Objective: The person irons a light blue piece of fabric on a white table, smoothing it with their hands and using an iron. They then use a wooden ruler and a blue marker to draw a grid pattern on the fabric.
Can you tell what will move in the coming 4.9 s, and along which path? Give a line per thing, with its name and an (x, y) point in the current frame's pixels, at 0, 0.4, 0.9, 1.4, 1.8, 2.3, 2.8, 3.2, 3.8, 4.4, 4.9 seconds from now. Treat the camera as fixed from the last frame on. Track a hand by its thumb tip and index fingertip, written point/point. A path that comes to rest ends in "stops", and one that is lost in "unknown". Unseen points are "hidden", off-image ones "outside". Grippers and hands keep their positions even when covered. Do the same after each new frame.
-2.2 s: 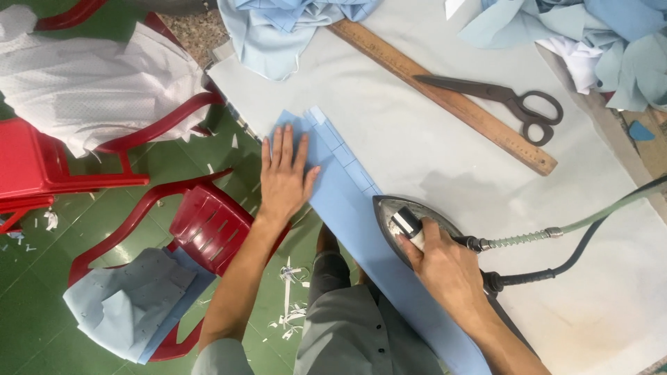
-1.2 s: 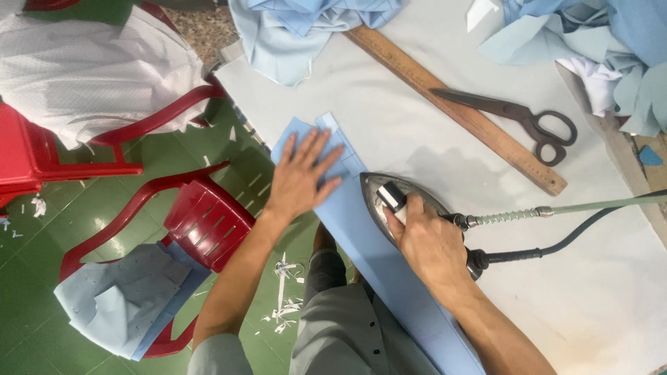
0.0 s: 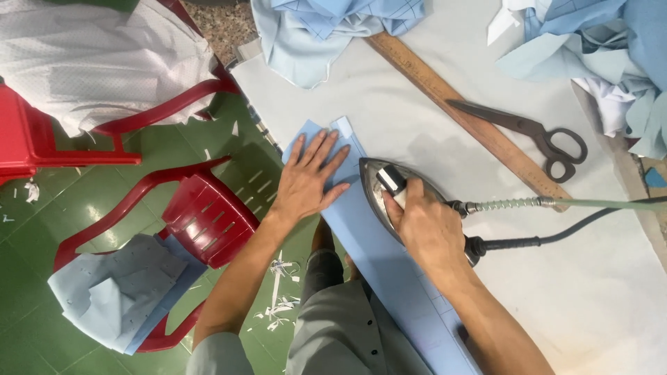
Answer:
steam iron: (406, 200) (405, 202) (401, 201) (381, 170) (381, 175) (382, 195) (357, 153) (459, 175) (545, 302) (542, 349) outside
black rectangular block: hidden hidden (475, 344) (475, 344) (475, 344) (489, 363) (417, 268) (355, 167) (347, 139) stops
left hand: (352, 184)/(351, 148) (353, 194)/(351, 156) (353, 188)/(353, 154) (341, 165)/(336, 130) (444, 305)/(433, 297) (480, 338)/(473, 347) (420, 267)/(440, 265) (337, 185)/(375, 169) (386, 259)/(402, 222) (416, 340)/(437, 320) (417, 332)/(436, 306)
right hand: (384, 199)/(412, 195) (389, 218)/(410, 190) (379, 201)/(403, 173) (362, 168)/(394, 164) (361, 154)/(388, 156) (361, 173)/(388, 169) (332, 134)/(357, 131) (433, 153)/(461, 147) (525, 339)/(562, 319) (520, 334)/(539, 316) (456, 374)/(476, 360)

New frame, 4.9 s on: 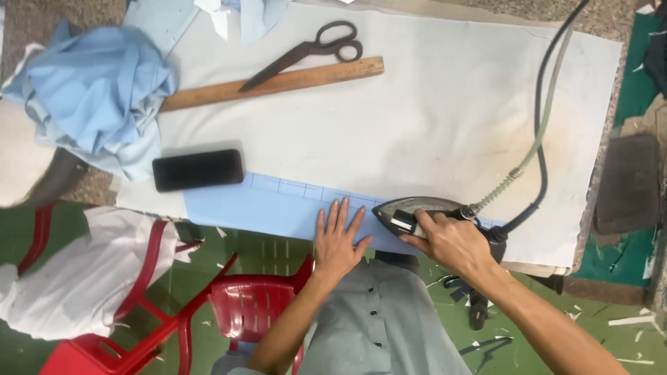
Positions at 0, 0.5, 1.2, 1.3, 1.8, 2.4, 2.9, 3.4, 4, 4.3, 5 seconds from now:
steam iron: (427, 221) (455, 180) (558, 119) (560, 109) (555, 74) (562, 73) stops
light blue checked fabric panel: (328, 214) (328, 214) (328, 214) (328, 214) (328, 214) (346, 221) (413, 239) (434, 237) (391, 89) (354, 131) (367, 162)
black rectangular block: (198, 170) (199, 170) (453, 112) (450, 79) (480, 50) stops
left hand: (374, 237)/(365, 208) (226, 187)/(228, 148) (443, 145)/(444, 114) (451, 109)/(442, 77) (365, 184)/(364, 173) (257, 214)/(251, 211) (406, 228)/(390, 222) (421, 205)/(403, 215) (172, 112)/(201, 112) (228, 173)/(231, 164) (249, 207)/(254, 198)
right hand: (409, 238)/(419, 215) (438, 184)/(456, 171) (563, 88)/(589, 89) (565, 77)/(591, 81) (559, 30)/(604, 28) (385, 212)/(386, 209) (380, 180)/(368, 210) (468, 213)/(451, 213) (663, 69)/(631, 80) (504, 191)/(484, 188) (497, 225)/(477, 208)

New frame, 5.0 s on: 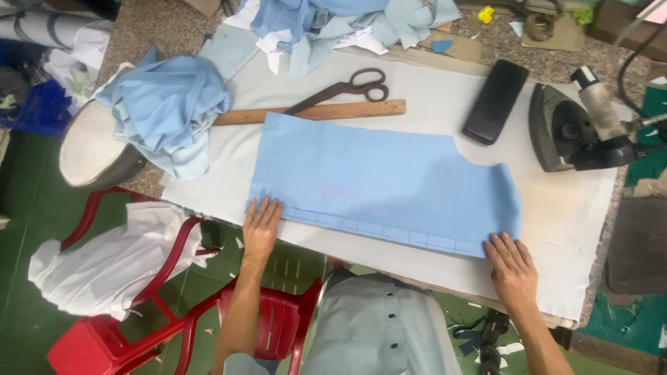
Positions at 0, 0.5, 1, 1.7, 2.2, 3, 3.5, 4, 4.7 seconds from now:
steam iron: (571, 125) (571, 125) (571, 125) (571, 125) (571, 125) (578, 127) (540, 169) (349, 200) (355, 217)
light blue checked fabric panel: (386, 187) (386, 192) (337, 242) (345, 210) (334, 202) stops
left hand: (275, 212)/(281, 204) (276, 224)/(283, 217) (208, 158)/(207, 157) (259, 129)/(250, 126) (378, 176)/(375, 151) (531, 285)/(551, 260) (370, 199)/(348, 176) (286, 191)/(269, 174) (276, 194)/(263, 176)
right hand: (505, 261)/(486, 241) (506, 259)/(496, 251) (490, 239)/(487, 240) (472, 197)/(476, 195) (390, 205)/(405, 183) (612, 153)/(610, 134) (536, 148)/(562, 139) (328, 210)/(344, 200) (325, 219)/(349, 212)

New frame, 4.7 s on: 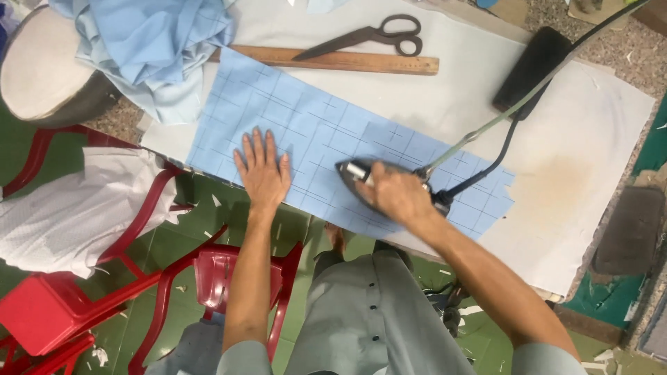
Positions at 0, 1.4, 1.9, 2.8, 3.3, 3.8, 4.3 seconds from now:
steam iron: (384, 187) (446, 198) (557, 205) (585, 151) stops
darker wooden ruler: (328, 59) (328, 59) (328, 59) (328, 59) (328, 59) (335, 62) (389, 111)
blue tailor's chalk: (487, 0) (487, 0) (487, 0) outside (474, 37) (460, 208) (528, 247)
left hand: (287, 153)/(271, 131) (354, 150)/(338, 121) (355, 152)/(338, 122) (428, 180)/(421, 167) (379, 83)/(365, 58) (356, 74)/(355, 38) (397, 111)/(398, 104)
right hand: (352, 187)/(377, 182) (434, 184)/(454, 192) (580, 178)/(592, 192) (479, 10)/outside (470, 47)/(477, 40) (448, 209)/(455, 212) (520, 247)/(526, 252)

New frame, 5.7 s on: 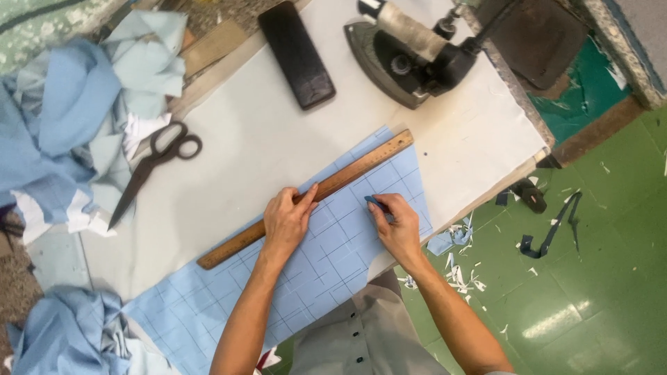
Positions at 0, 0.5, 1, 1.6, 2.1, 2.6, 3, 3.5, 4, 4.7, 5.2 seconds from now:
darker wooden ruler: (307, 199) (306, 199) (307, 199) (300, 197) (259, 181) stops
lighter wooden ruler: hidden hidden hidden hidden hidden hidden hidden (249, 59) (306, 210) (307, 206) (307, 204)
blue tailor's chalk: (374, 202) (319, 203) (319, 205) (323, 211) (198, 51) (140, 8) outside outside (486, 141) (393, 214) (356, 220)
large dark scissors: (148, 165) (148, 165) (148, 165) (148, 165) (134, 165) (145, 164) stops
left hand: (314, 203)/(316, 187) (311, 202)/(314, 188) (311, 203)/(314, 188) (302, 203)/(304, 189) (218, 156)/(197, 137) (226, 156)/(203, 133) (229, 156)/(200, 132) (219, 158)/(204, 147) (299, 228)/(269, 194) (296, 222)/(298, 207) (295, 222)/(299, 207)
right hand: (371, 205)/(372, 198) (329, 206)/(328, 198) (328, 206)/(327, 199) (336, 208)/(331, 202) (223, 68)/(203, 47) (184, 49)/(150, 13) (172, 41)/outside (324, 20)/outside (461, 165)/(508, 127) (390, 220)/(413, 194) (358, 218)/(358, 211)

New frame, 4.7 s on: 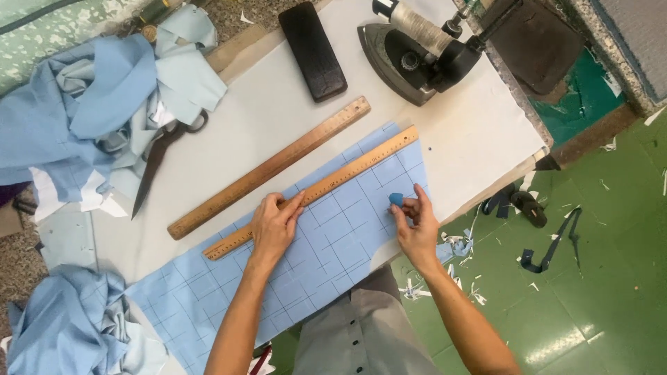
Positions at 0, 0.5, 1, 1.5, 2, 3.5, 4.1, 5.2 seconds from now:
lighter wooden ruler: (313, 194) (312, 192) (307, 193) (308, 194) (296, 209) (369, 273) (355, 272) (357, 266)
blue tailor's chalk: (396, 199) (362, 203) (338, 194) (334, 195) (388, 162) (332, 182) (355, 172) (322, 173)
left hand: (301, 209)/(303, 194) (300, 209)/(305, 195) (297, 207)/(301, 198) (297, 207)/(301, 197) (290, 280)/(281, 261) (373, 263)/(354, 258) (363, 270)/(345, 266) (361, 254)/(345, 250)
right hand: (392, 209)/(415, 184) (362, 205)/(362, 199) (338, 199)/(339, 191) (337, 200)/(335, 192) (388, 164)/(387, 159) (334, 184)/(329, 180) (360, 174)/(352, 167) (324, 172)/(318, 173)

